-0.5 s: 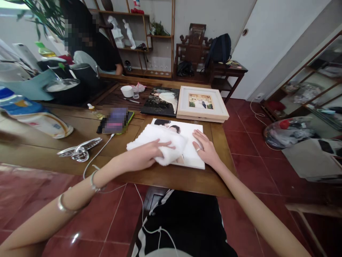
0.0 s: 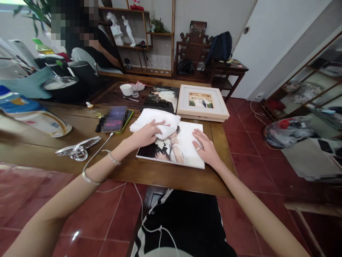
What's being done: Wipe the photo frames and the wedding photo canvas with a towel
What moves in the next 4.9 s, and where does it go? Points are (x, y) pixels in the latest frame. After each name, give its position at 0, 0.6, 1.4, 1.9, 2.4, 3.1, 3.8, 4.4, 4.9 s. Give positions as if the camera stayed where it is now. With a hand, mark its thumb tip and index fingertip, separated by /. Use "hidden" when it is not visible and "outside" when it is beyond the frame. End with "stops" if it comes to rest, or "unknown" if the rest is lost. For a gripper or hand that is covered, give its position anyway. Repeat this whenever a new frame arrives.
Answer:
white towel: (156, 124) (145, 165) (148, 129) (135, 156) (152, 123) (158, 158) (170, 128) (164, 173) (169, 135)
left hand: (152, 136)/(160, 141) (135, 187)/(144, 200) (147, 141)/(153, 146) (131, 172)/(136, 179) (152, 133)/(152, 138) (158, 174)/(168, 182) (176, 138)/(182, 140) (169, 195)/(170, 198) (174, 143)/(178, 147)

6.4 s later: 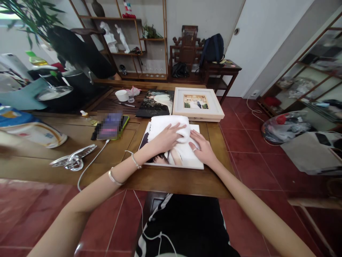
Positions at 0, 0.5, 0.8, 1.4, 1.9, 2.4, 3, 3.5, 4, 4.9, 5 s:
white towel: (169, 130) (163, 165) (162, 166) (162, 126) (157, 164) (157, 141) (158, 139) (154, 170) (157, 127) (154, 154) (154, 144)
left hand: (175, 140)/(181, 140) (167, 186)/(175, 186) (165, 185)/(171, 192) (172, 138)/(173, 139) (164, 182)/(169, 187) (165, 152)/(168, 156) (163, 153)/(171, 156) (153, 186)/(158, 200) (158, 139)/(166, 142) (154, 168)/(161, 175) (155, 156)/(162, 162)

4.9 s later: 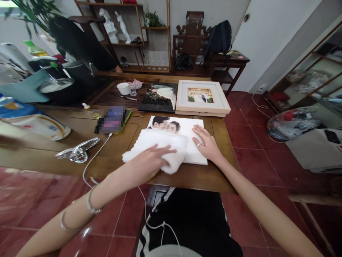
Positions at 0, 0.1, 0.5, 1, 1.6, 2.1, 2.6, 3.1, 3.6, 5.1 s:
white towel: (157, 148) (157, 139) (155, 120) (147, 151) (151, 131) (148, 126) (142, 157) (154, 119) (155, 153) (153, 169)
left hand: (157, 163)/(165, 170) (159, 151)/(166, 156) (159, 129)/(164, 132) (149, 166)/(157, 174) (153, 142)/(158, 147) (152, 138)/(154, 144) (143, 172)/(151, 183) (156, 130)/(157, 135) (155, 167)/(159, 175) (156, 186)/(160, 199)

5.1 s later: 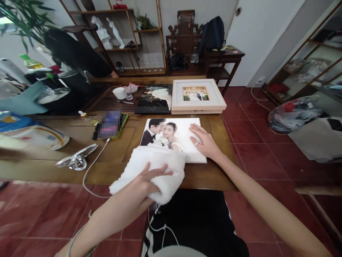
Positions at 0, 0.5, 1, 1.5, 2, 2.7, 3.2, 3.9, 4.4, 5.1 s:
white towel: (151, 171) (160, 128) (166, 146) (163, 157) (172, 133) (165, 170) (186, 117) (156, 123) (164, 126) (163, 156)
left hand: (155, 187)/(159, 201) (168, 137)/(173, 141) (171, 155)/(182, 158) (167, 170)/(178, 175) (181, 143)/(188, 143) (167, 187)/(177, 192) (188, 122)/(190, 126) (162, 131)/(167, 133) (170, 135)/(176, 137) (172, 174)/(178, 176)
right hand: (191, 137)/(186, 129) (191, 137)/(187, 129) (191, 137)/(186, 129) (191, 137)/(186, 129) (196, 133)/(192, 123) (191, 138)/(185, 132) stops

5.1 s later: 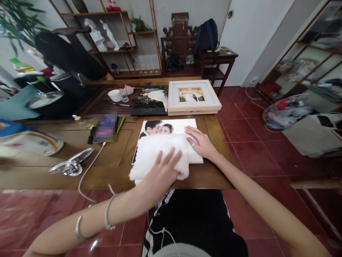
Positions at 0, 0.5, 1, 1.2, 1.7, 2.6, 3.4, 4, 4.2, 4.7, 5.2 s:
white towel: (160, 157) (161, 155) (154, 123) (153, 123) (152, 167) (149, 123) (141, 161) (146, 125) (142, 141) (135, 163) (138, 122)
left hand: (170, 175)/(176, 176) (167, 171)/(176, 173) (157, 132)/(161, 136) (156, 133)/(160, 138) (150, 185)/(161, 194) (151, 132)/(154, 136) (141, 176)/(150, 186) (147, 137)/(153, 142) (142, 155)/(149, 162) (130, 181)/(140, 189) (143, 132)/(145, 135)

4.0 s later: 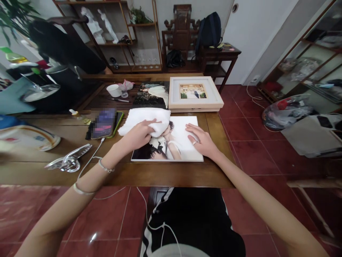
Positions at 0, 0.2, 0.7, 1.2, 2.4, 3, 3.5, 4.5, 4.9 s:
white towel: (146, 122) (142, 138) (134, 160) (138, 118) (143, 124) (146, 160) (156, 144) (161, 157) (162, 165)
left hand: (147, 134)/(154, 139) (142, 153)/(149, 160) (130, 178)/(139, 186) (143, 128)/(145, 132) (146, 133)/(149, 138) (150, 178)/(160, 184) (159, 156)/(167, 164) (171, 178)/(178, 176) (167, 186)/(172, 190)

